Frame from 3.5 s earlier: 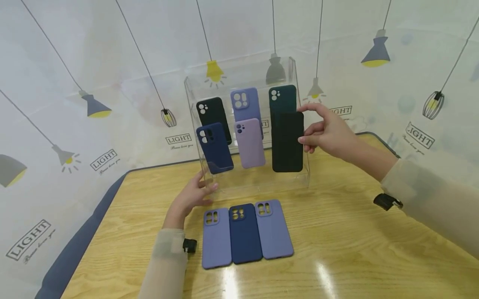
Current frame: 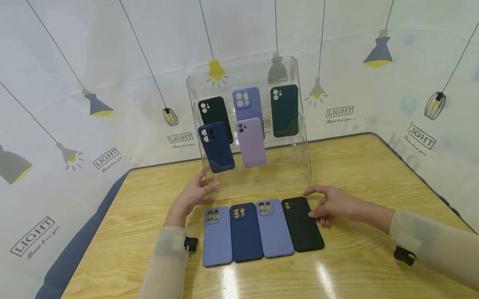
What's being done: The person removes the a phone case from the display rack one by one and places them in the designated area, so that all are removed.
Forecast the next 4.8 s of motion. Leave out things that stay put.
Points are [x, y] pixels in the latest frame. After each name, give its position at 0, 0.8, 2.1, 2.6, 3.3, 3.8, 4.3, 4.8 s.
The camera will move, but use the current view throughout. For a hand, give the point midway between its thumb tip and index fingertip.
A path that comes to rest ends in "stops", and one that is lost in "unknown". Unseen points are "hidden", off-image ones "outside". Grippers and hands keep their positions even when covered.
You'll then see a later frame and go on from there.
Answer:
lilac pink phone case: [251, 143] [251, 143] [251, 142] [252, 143] [252, 143] [253, 140] [260, 137] [287, 156]
right hand: [302, 202] [288, 170] [258, 129] [258, 132] [260, 132] [261, 129] [270, 125] [297, 139]

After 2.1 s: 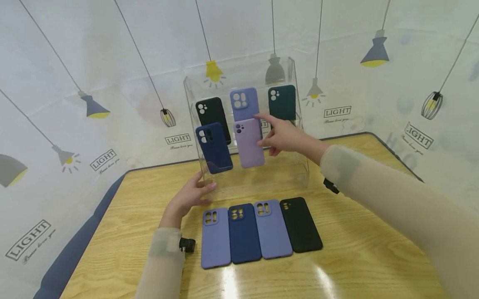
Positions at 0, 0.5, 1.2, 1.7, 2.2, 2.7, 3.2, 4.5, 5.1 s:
lilac pink phone case: [249, 143] [250, 144] [251, 144] [251, 141] [258, 138] [285, 157] [320, 186] [328, 215] [327, 217]
right hand: [256, 130] [256, 132] [258, 133] [258, 130] [268, 125] [295, 140] [324, 166] [326, 194] [326, 195]

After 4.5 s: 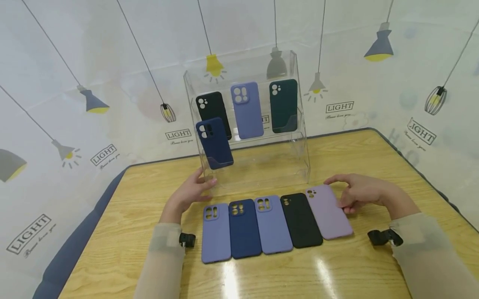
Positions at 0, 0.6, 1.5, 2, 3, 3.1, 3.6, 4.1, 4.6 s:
lilac pink phone case: [329, 212] [328, 213] [326, 230] stops
right hand: [326, 191] [327, 191] [268, 136] [241, 122] [223, 129] [223, 130] [224, 135] stops

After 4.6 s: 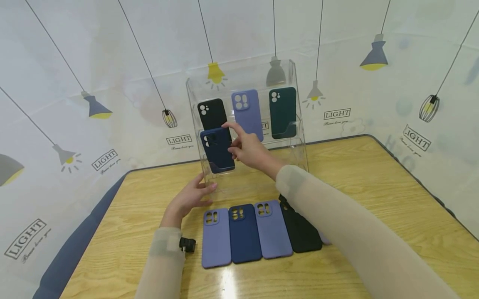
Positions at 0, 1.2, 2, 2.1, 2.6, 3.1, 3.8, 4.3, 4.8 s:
navy blue phone case: [218, 150] [228, 136] [258, 173] [262, 174] [280, 185] [323, 187] [359, 201] [361, 206] [357, 213]
right hand: [227, 138] [238, 124] [266, 155] [270, 157] [287, 166] [331, 167] [361, 178] [362, 185] [359, 199]

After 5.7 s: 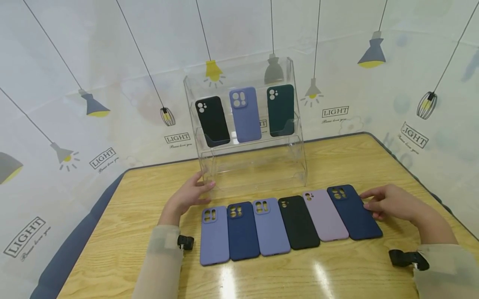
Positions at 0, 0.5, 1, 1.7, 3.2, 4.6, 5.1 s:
left hand: [212, 174] [212, 174] [212, 175] [213, 174] [212, 174] [263, 100] [272, 100]
right hand: [356, 200] [357, 200] [344, 181] [296, 162] stops

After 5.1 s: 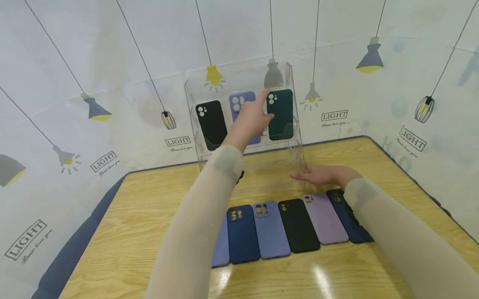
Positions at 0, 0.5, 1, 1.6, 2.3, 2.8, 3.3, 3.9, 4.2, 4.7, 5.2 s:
dark green phone case: [280, 115] [280, 114] [280, 115] [281, 114] [255, 100] [218, 134] [185, 179] [179, 239] [185, 244] stops
left hand: [271, 104] [270, 105] [271, 106] [271, 106] [242, 98] [205, 129] [173, 169] [178, 217] [183, 222] [185, 224] [183, 228]

